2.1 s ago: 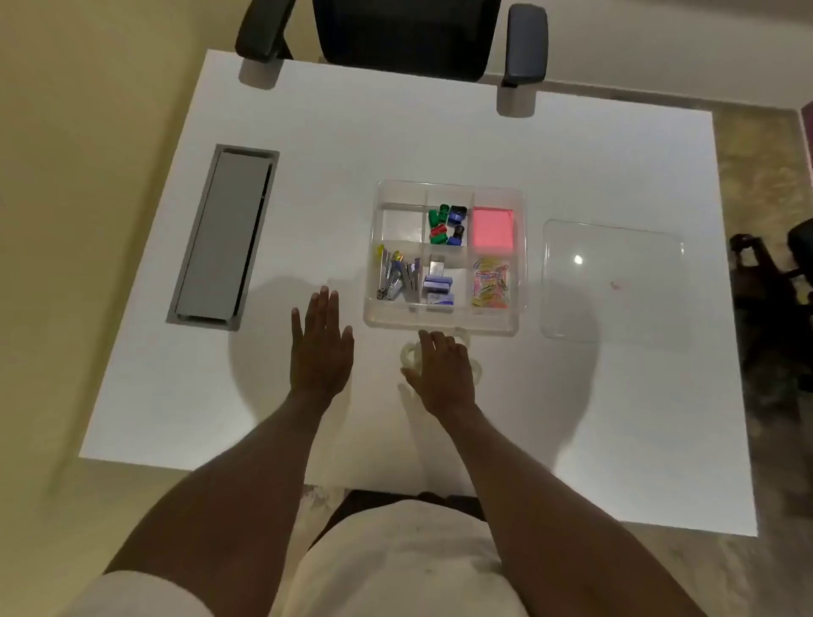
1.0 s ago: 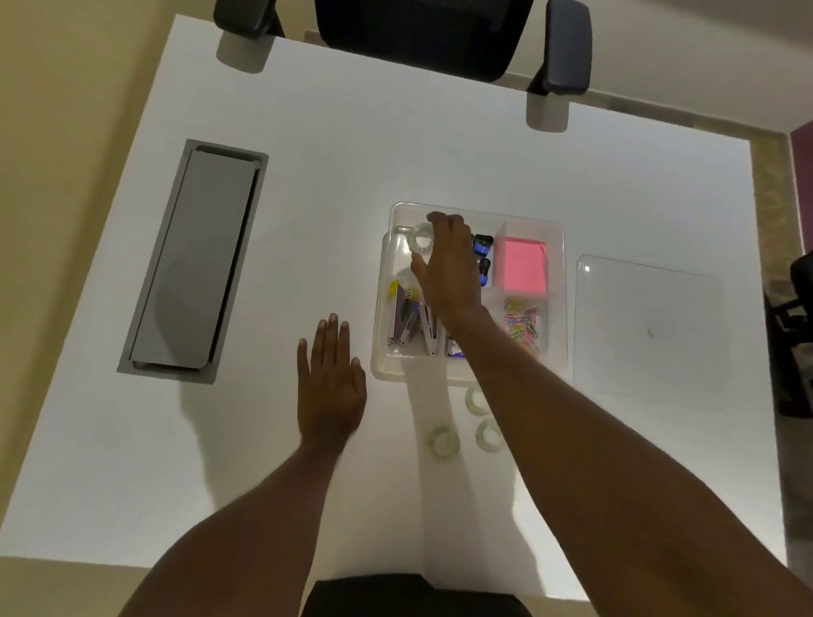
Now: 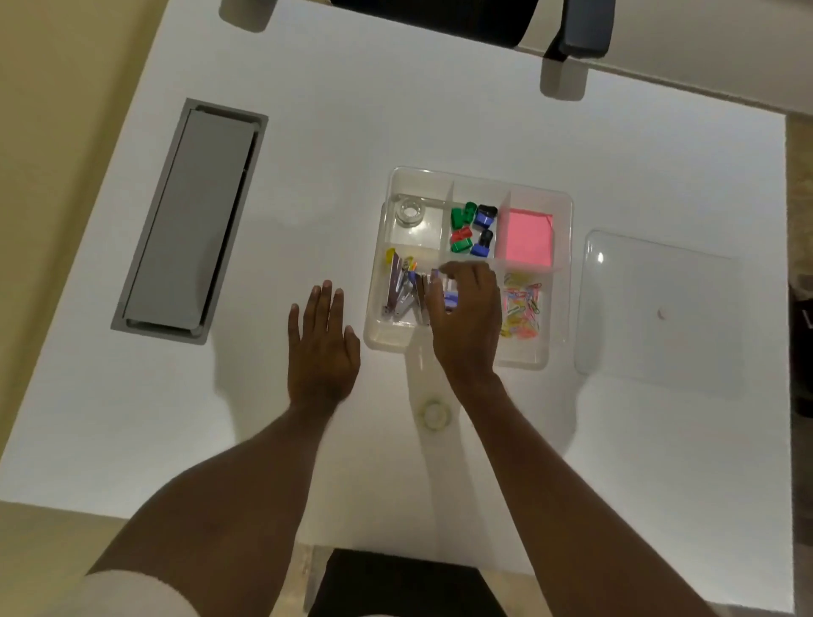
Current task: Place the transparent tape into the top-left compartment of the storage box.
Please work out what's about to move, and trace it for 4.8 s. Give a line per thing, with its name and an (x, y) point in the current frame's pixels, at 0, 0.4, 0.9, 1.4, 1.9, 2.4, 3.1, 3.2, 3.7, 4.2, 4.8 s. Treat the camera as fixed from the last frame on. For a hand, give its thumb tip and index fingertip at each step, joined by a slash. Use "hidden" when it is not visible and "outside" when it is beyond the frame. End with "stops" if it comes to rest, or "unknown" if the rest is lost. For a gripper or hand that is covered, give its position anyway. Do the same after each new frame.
transparent tape roll: (475, 375) (475, 375) (455, 356) (413, 215) (411, 217) (407, 228) stops
transparent tape roll: (436, 413) (436, 413) (436, 413) (436, 413) (436, 413) (436, 413) (433, 371) (435, 340) (432, 206) (426, 209) (434, 212)
right hand: (441, 290)/(446, 278) (462, 394)/(495, 381) (439, 365)/(468, 341) (406, 224)/(426, 197) (407, 220)/(424, 203) (429, 381)/(438, 365) (417, 384)/(439, 352) (421, 347)/(441, 316) (438, 218)/(435, 189) (446, 216)/(436, 195) (480, 350)/(494, 342)

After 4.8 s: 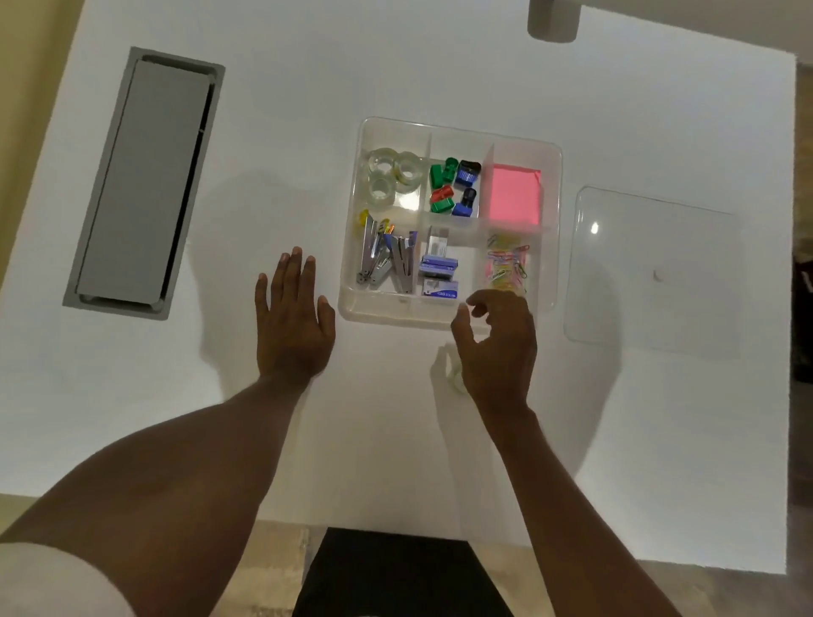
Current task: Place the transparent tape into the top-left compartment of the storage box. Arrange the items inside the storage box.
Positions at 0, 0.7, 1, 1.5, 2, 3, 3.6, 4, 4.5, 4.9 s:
transparent tape roll: (460, 375) (460, 370) (447, 270) (397, 169) (396, 180) (405, 195) (405, 195) hidden hidden hidden
right hand: (461, 316)/(475, 307) (442, 380)/(468, 352) (424, 280)/(455, 249) (389, 174)/(408, 151) (383, 185)/(409, 168) (415, 245)/(441, 215) (411, 239)/(439, 216) (419, 179)/(404, 161) (411, 169)/(390, 156) (419, 165)/(392, 151)

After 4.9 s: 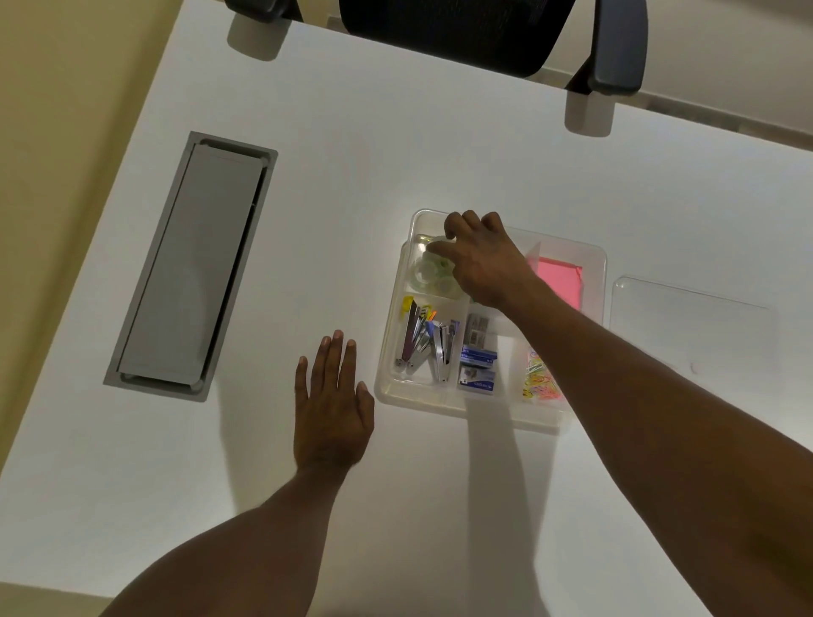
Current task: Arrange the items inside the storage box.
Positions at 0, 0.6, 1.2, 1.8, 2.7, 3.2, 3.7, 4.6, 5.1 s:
left hand: (358, 382)/(345, 342) (358, 383)/(345, 342) (358, 382)/(344, 341) (358, 382)/(345, 341) (360, 381)/(346, 341) (359, 382)/(345, 342) (358, 382)/(345, 342) (355, 390)/(345, 349) (357, 418)/(340, 375)
right hand: (462, 257)/(435, 241) (453, 244)/(442, 245) (440, 255)/(427, 249) (434, 276)/(414, 268) (441, 279)/(423, 274) (486, 240)/(454, 229) (470, 277)/(437, 246) (486, 420)/(487, 391) (547, 506)/(541, 470)

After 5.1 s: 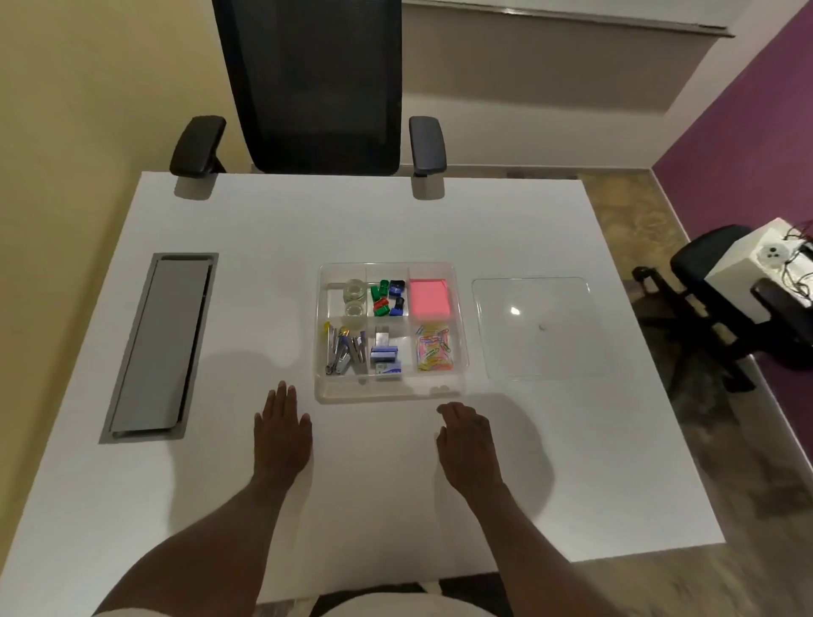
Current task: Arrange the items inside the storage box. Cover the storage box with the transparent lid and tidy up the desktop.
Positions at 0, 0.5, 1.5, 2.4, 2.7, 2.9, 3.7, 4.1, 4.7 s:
transparent plastic lid: (541, 327) (541, 327) (540, 329) (529, 309) (469, 288) (430, 260) (392, 275) (399, 302) (389, 317)
left hand: (302, 414)/(286, 387) (357, 448)/(357, 437) (499, 343)/(479, 332) (456, 304)/(458, 293) (390, 273)/(393, 269) (343, 239)/(341, 237) (305, 270)/(299, 267) (324, 311)/(317, 304) (321, 319)/(313, 317)
right hand: (448, 433)/(440, 411) (518, 426)/(510, 407) (602, 331)/(612, 317) (609, 315)/(605, 312) (568, 299)/(559, 296) (533, 273)/(523, 269) (471, 275)/(483, 263) (476, 303)/(481, 297) (462, 313)/(467, 309)

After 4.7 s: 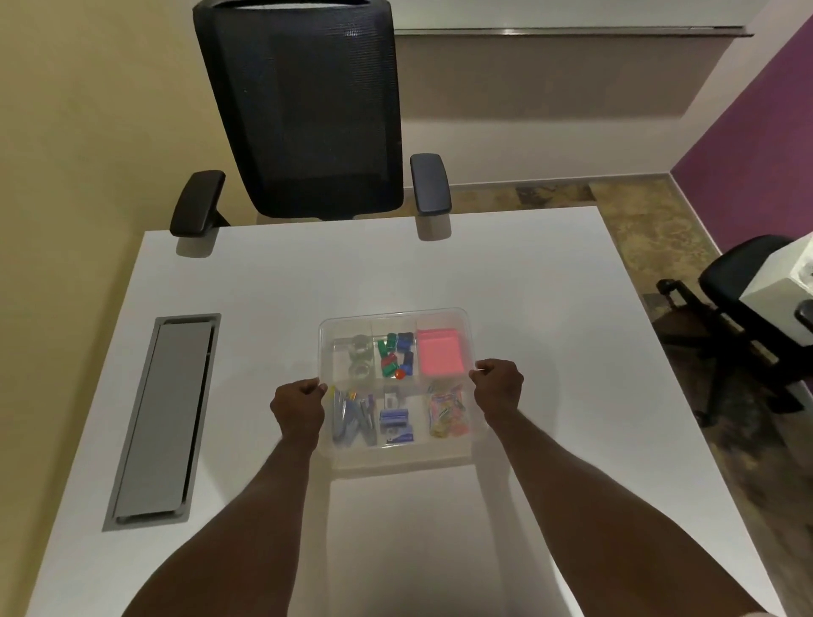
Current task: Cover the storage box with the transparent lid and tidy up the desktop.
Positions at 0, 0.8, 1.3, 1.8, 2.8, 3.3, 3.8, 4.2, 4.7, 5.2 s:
transparent plastic lid: (398, 377) (407, 391) (421, 425) (423, 428) (424, 430) (425, 432) (424, 439) (423, 439) (425, 440) (423, 433)
left hand: (325, 388)/(317, 384) (333, 402)/(325, 399) (346, 437)/(339, 434) (350, 441)/(338, 439) (370, 409)/(349, 366) (370, 467)/(351, 432) (385, 537)/(353, 493) (391, 538)/(354, 495) (424, 523)/(403, 470) (432, 504)/(420, 452)
right hand: (475, 374)/(480, 367) (483, 388)/(487, 382) (501, 421)/(505, 414) (509, 427)/(505, 417) (480, 389)/(481, 351) (486, 458)/(493, 418) (493, 541)/(504, 490) (480, 552)/(504, 482) (459, 525)/(465, 472) (442, 506)/(436, 460)

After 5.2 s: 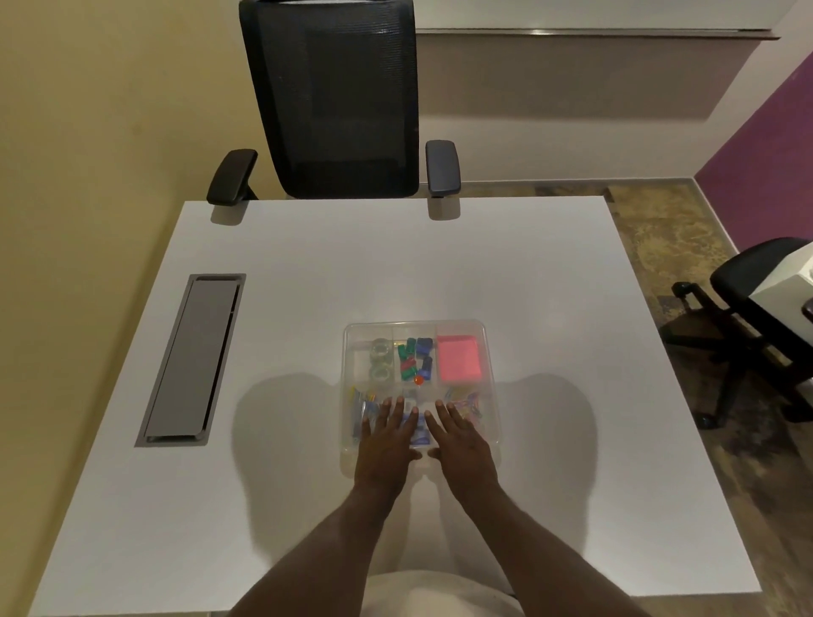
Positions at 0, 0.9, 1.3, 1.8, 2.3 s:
transparent plastic lid: (418, 383) (416, 382) (417, 381) (414, 356) (411, 314)
clear compartment storage box: (418, 393) (418, 393) (418, 393) (415, 368) (412, 327)
left hand: (422, 446)/(414, 401) (419, 445)/(414, 400) (420, 444)/(414, 399) (411, 415)/(411, 374) (411, 365)/(408, 330)
right hand: (430, 447)/(428, 406) (493, 437)/(491, 437) (438, 453)/(444, 412) (426, 439)/(420, 405) (419, 369)/(416, 343)

